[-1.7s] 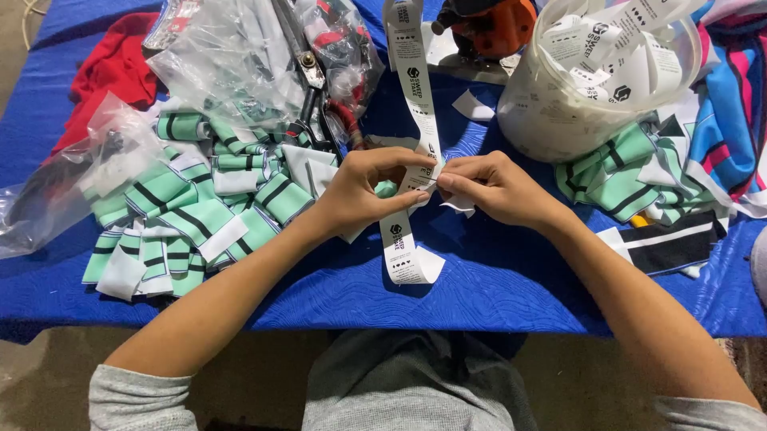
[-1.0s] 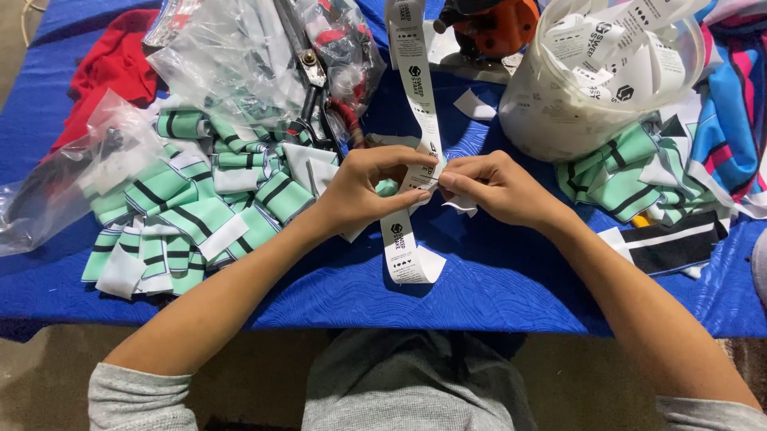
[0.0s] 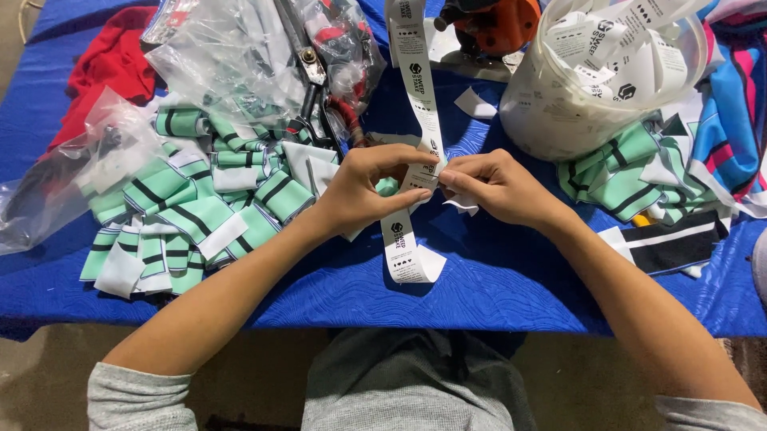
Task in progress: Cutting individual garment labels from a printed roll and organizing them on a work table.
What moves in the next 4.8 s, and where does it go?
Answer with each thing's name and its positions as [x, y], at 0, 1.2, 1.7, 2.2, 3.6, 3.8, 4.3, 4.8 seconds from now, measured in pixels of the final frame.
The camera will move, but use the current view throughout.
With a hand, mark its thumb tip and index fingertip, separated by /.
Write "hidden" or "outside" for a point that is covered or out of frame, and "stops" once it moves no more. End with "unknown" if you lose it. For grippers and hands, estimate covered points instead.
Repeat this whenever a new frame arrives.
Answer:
left hand: [426, 196]/[439, 158] [428, 198]/[439, 160] [427, 198]/[439, 160] [427, 198]/[439, 160] [429, 195]/[440, 157] [428, 195]/[440, 159] [427, 195]/[439, 158] [423, 182]/[431, 140]
right hand: [441, 176]/[433, 199] [438, 180]/[430, 196] [437, 180]/[433, 199] [436, 181]/[428, 197] [431, 178]/[437, 205] [430, 176]/[437, 205] [430, 178]/[437, 206] [438, 159]/[436, 180]

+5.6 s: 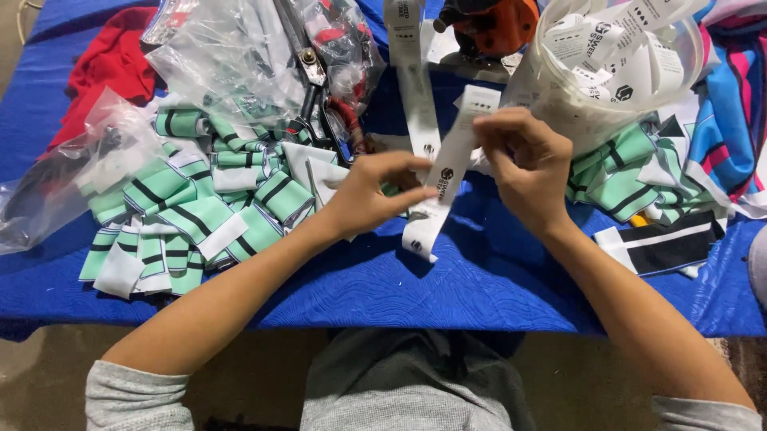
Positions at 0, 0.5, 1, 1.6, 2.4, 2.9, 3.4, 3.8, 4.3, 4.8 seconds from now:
longer cut piece of white label ribbon: [448, 171] [434, 166] [445, 148] [448, 147] [447, 153] [443, 186] [429, 176] [441, 176] [433, 178] [432, 166]
left hand: [438, 196]/[442, 164] [429, 171]/[428, 165] [427, 174]/[433, 165] [424, 167]/[422, 165] [417, 161]/[419, 154] [417, 165]/[422, 161] [417, 174]/[416, 167] [437, 196]/[431, 177] [427, 170]/[428, 159] [423, 169]/[425, 157]
right hand: [477, 126]/[475, 123] [433, 168]/[432, 159] [464, 143]/[448, 136] [491, 118]/[469, 138] [463, 149]/[467, 132] [459, 164]/[455, 149] [440, 170]/[434, 162] [452, 159]/[442, 157] [448, 164]/[436, 152] [441, 169]/[438, 138]

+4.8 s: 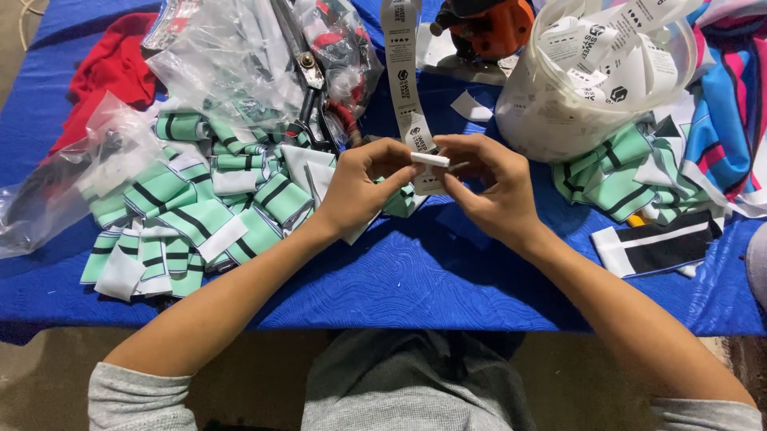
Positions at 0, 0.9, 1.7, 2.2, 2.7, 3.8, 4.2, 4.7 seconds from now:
long white printed label ribbon: [403, 78] [402, 78] [408, 105] [395, 112] [399, 111] [394, 111] [403, 108] [406, 104]
thread snips wrapped in white cloth: [472, 169] [472, 169] [472, 169] [472, 169] [467, 139] [448, 177] [448, 179] [448, 169]
longer cut piece of white label ribbon: [429, 168] [581, 84] hidden hidden hidden hidden hidden hidden
left hand: [420, 170]/[422, 159] [419, 178]/[426, 164] [423, 227]/[431, 227] [421, 183]/[427, 170] [409, 182]/[403, 145] [403, 153]/[384, 109] [406, 156]/[402, 132] [404, 157]/[404, 128]
right hand: [438, 170]/[435, 140] [598, 86]/[586, 65] [554, 20]/[600, 71] [467, 170]/[455, 137] [476, 149]/[458, 123] [418, 200]/[420, 197] [419, 192]/[421, 181] [443, 149]/[427, 161]

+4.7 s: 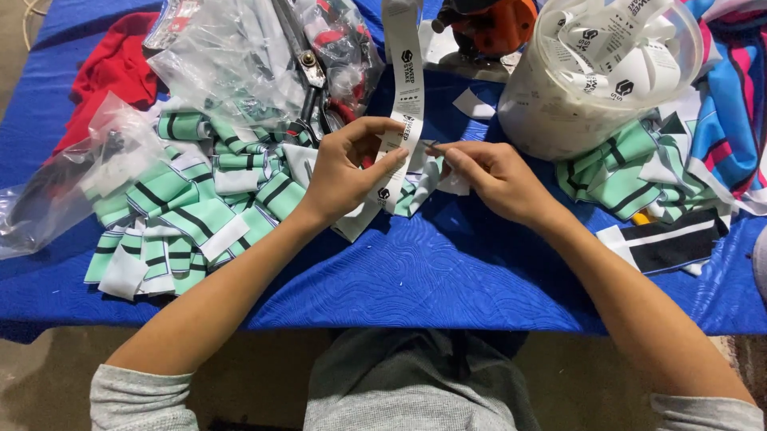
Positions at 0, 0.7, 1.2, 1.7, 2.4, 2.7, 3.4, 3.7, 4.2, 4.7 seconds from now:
thread snips wrapped in white cloth: [451, 168] [457, 195] [455, 195] stops
left hand: [407, 155]/[406, 126] [421, 187]/[429, 147] [416, 183]/[429, 151] stops
right hand: [446, 147]/[430, 159] [448, 174]/[427, 192] [443, 177]/[425, 189] [443, 176]/[423, 184] stops

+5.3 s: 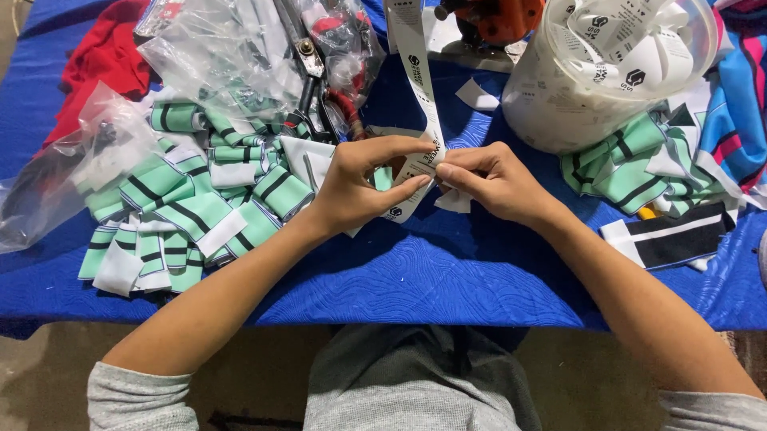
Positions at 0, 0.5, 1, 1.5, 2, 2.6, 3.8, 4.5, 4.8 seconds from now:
long white printed label ribbon: [425, 98] [426, 97] [426, 98] [426, 99] [427, 100] [420, 98] [416, 81] [415, 111] [404, 99]
thread snips wrapped in white cloth: [453, 190] [452, 190] [451, 191] [451, 190] [449, 190] [451, 189] [473, 155] stops
left hand: [424, 179]/[436, 147] [424, 180]/[436, 148] [426, 181]/[438, 147] [424, 180]/[437, 148] [427, 178]/[439, 148] [424, 171]/[435, 137] [425, 168]/[430, 148] [442, 232]/[442, 222] [420, 167]/[413, 176]
right hand: [439, 169]/[422, 176] [437, 168]/[423, 178] [435, 168]/[425, 183] [435, 168]/[424, 182] [434, 168]/[426, 187] [436, 160]/[429, 183] [625, 48]/[630, 16] [568, 68]/[580, 81] [563, 99]/[589, 70]

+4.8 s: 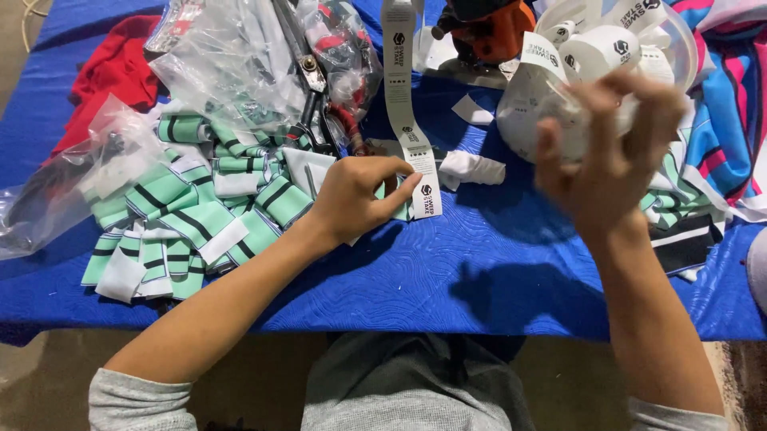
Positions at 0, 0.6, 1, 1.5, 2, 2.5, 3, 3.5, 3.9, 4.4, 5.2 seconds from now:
long white printed label ribbon: [403, 114] [403, 110] [405, 109] [404, 107] [402, 108] [416, 111] [410, 129] [418, 136] [404, 138] [407, 139] [421, 140]
thread snips wrapped in white cloth: [469, 168] [460, 154] [465, 164] [457, 172] [462, 164] [469, 174] [466, 192] [463, 186] [459, 174] [457, 184] [459, 189]
left hand: [418, 178]/[411, 187] [414, 180]/[410, 137] [414, 170]/[410, 146] [418, 161]/[415, 119] [405, 155]/[405, 134] [419, 175]/[423, 135] [408, 163]/[406, 139] [417, 171]/[419, 139] [401, 158]/[397, 138] [410, 170]/[416, 145] [418, 191]/[430, 154]
right hand: [551, 115]/[576, 89] [458, 157]/[466, 154] [436, 172]/[465, 184] [427, 179]/[436, 186] [442, 159]/[438, 167] [433, 182]/[439, 188] [433, 207]/[443, 217] [427, 195]/[444, 202] [458, 152]/[434, 172] [446, 168]/[428, 181] [443, 178]/[421, 177]

